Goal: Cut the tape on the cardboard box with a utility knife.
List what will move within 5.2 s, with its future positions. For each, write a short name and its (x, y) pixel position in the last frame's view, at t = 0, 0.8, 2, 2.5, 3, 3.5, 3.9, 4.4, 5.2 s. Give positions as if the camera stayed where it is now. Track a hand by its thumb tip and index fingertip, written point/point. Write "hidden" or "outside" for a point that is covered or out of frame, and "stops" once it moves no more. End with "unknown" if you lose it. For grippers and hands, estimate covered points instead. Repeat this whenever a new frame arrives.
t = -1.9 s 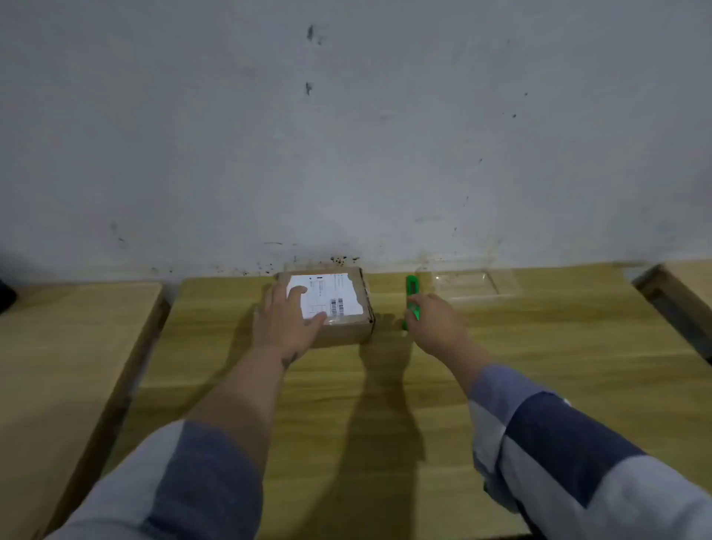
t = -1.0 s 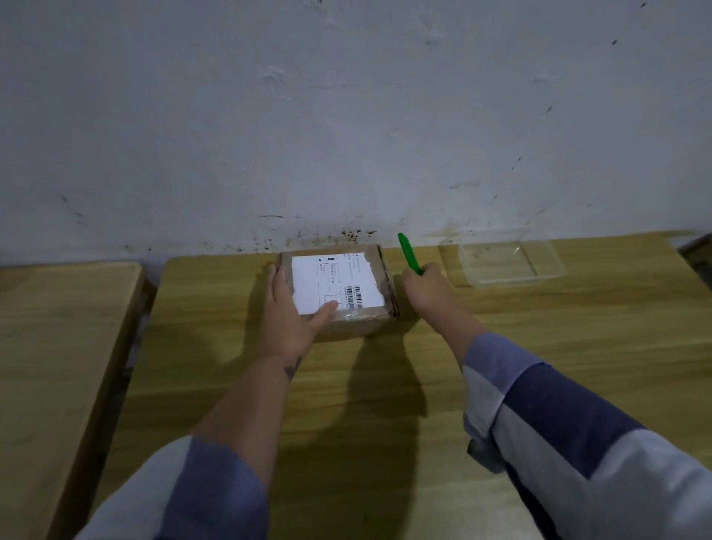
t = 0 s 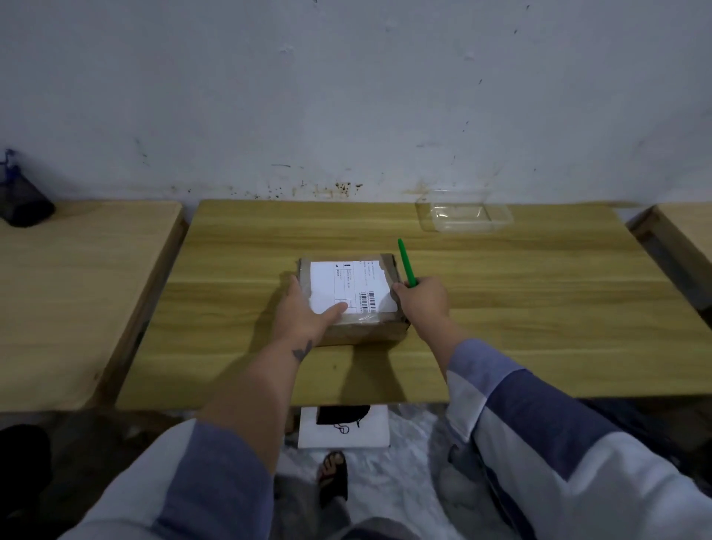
cardboard box with white label: (352, 297) (349, 308) stops
green utility knife: (408, 268) (436, 306) (399, 295) (412, 330) (427, 343) (422, 334) (369, 315) (314, 301) (297, 303)
left hand: (345, 304)/(304, 281) (377, 332)/(339, 277) (360, 335)/(345, 284) (371, 342)/(347, 288) (370, 342)/(347, 287) (370, 351)/(345, 284) (330, 352)/(289, 291) (289, 360)/(290, 293) (314, 350)/(294, 294)
right hand: (396, 284)/(398, 293) (429, 321)/(431, 297) (413, 317)/(403, 277) (429, 353)/(415, 310) (442, 354)/(422, 321) (431, 345)/(423, 318) (375, 332)/(376, 310) (309, 306)/(319, 282) (298, 308)/(300, 299)

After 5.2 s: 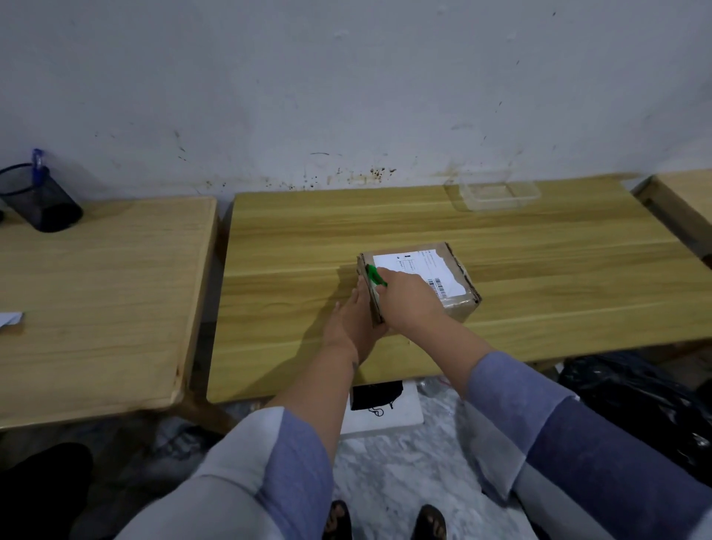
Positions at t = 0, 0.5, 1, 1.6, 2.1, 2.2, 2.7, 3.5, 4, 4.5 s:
cardboard box with white label: (417, 285) (417, 285) (417, 285) (416, 290) (421, 271) (413, 260) (399, 248) stops
green utility knife: (378, 278) (391, 309) (407, 318) (486, 302) (481, 251) (469, 230) (447, 215) (454, 246) (458, 245) (457, 239)
left hand: (390, 323)/(362, 274) (393, 323)/(360, 270) (403, 327)/(361, 272) (406, 270)/(396, 243) (420, 240)/(405, 222) (411, 230)/(397, 213) (416, 246)/(396, 212) (437, 261)/(405, 221) (437, 260)/(405, 220) (440, 247)/(404, 214)
right hand: (382, 282)/(377, 275) (402, 320)/(386, 309) (414, 320)/(399, 302) (459, 306)/(475, 313) (451, 259)/(463, 262) (443, 242)/(452, 242) (440, 222)/(435, 230) (453, 251)/(456, 233) (458, 251)/(460, 232) (458, 244)/(459, 227)

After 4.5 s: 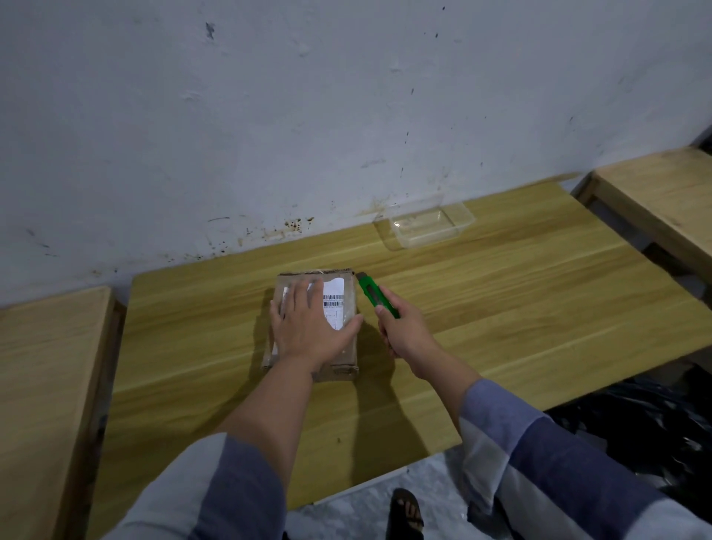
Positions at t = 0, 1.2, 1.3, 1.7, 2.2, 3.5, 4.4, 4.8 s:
green utility knife: (378, 297) (372, 329) (368, 338) (383, 328) (380, 315) (371, 304) (372, 334) (373, 342)
left hand: (360, 312)/(317, 275) (337, 295)/(320, 270) (338, 295)/(320, 271) (348, 303)/(321, 275) (353, 308)/(321, 274) (339, 300)/(321, 273) (343, 298)/(322, 272) (345, 299)/(323, 272)
right hand: (379, 305)/(380, 282) (374, 339)/(371, 311) (369, 347)/(365, 318) (386, 340)/(387, 307) (384, 332)/(387, 300) (379, 316)/(373, 287) (379, 348)/(377, 316) (381, 358)/(379, 322)

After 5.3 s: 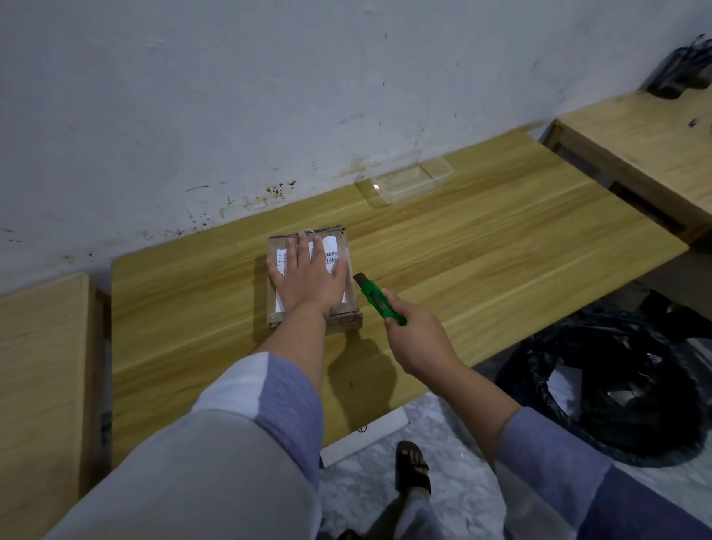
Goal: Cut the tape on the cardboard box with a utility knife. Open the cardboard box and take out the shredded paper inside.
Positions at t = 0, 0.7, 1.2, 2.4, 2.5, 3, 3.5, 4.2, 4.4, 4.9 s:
green utility knife: (380, 301) (384, 321) (401, 309) (355, 219) (351, 209) (361, 223) stops
left hand: (341, 255)/(314, 234) (341, 255)/(314, 233) (343, 257)/(315, 236) (356, 266)/(315, 232) (357, 262)/(316, 230) (355, 281)/(289, 250) (315, 298)/(250, 264) (303, 311)/(254, 290) (301, 313)/(252, 294) (298, 314)/(250, 295)
right hand: (389, 317)/(381, 284) (392, 339)/(384, 304) (407, 313)/(406, 297) (353, 220)/(363, 213) (344, 207)/(342, 205) (326, 230)/(321, 234) (357, 249)/(352, 248) (320, 301)/(310, 285) (319, 304)/(308, 290) (309, 303)/(308, 294)

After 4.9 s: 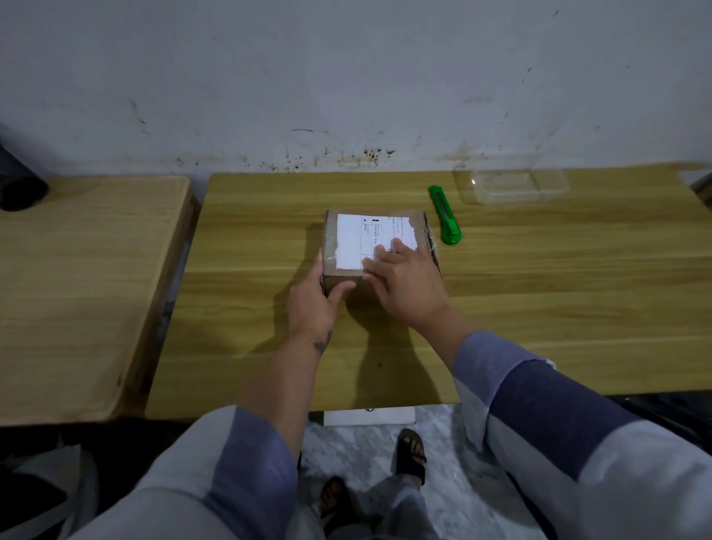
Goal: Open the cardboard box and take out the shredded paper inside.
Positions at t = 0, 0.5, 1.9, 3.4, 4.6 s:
left hand: (354, 279)/(316, 246) (345, 285)/(320, 246) (329, 294)/(320, 251) (339, 287)/(329, 241) (345, 262)/(326, 239)
right hand: (368, 274)/(370, 265) (356, 279)/(353, 265) (345, 269)/(347, 275) (359, 267)/(360, 272) (422, 266)/(428, 246)

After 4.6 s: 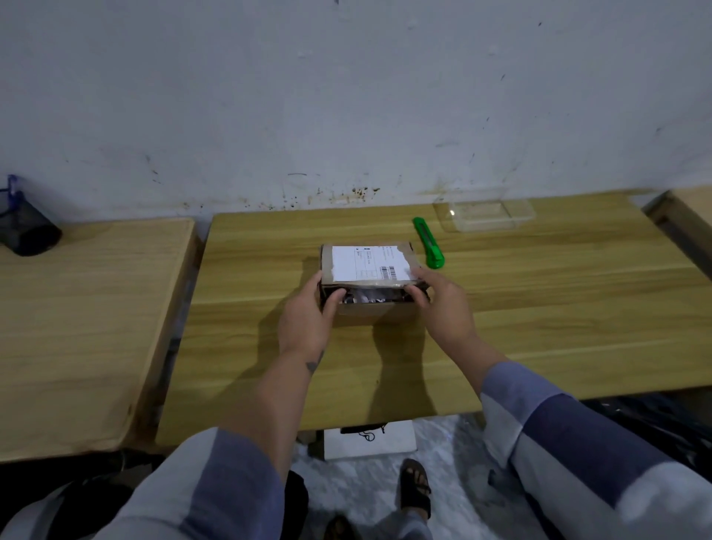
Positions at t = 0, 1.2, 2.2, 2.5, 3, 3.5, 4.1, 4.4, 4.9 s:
cardboard box with white label: (372, 281) (371, 266) stops
bunch of white shredded paper: (373, 296) (373, 296) (366, 274) (361, 282) (363, 286) (364, 287) (407, 220) (510, 225) (563, 288)
left hand: (341, 285)/(322, 266) (335, 211)/(314, 180) (364, 298)/(354, 247) (356, 300)/(361, 247) (358, 304)/(363, 250) (364, 302)/(362, 254) (404, 250)/(416, 186) (516, 253)/(532, 185) (599, 303)/(598, 251)
right hand: (409, 286)/(413, 268) (420, 189)/(414, 169) (375, 291)/(375, 245) (374, 297)/(369, 247) (381, 299)/(373, 256) (382, 294)/(375, 261) (424, 250)/(424, 192) (544, 258)/(549, 195) (615, 308)/(613, 262)

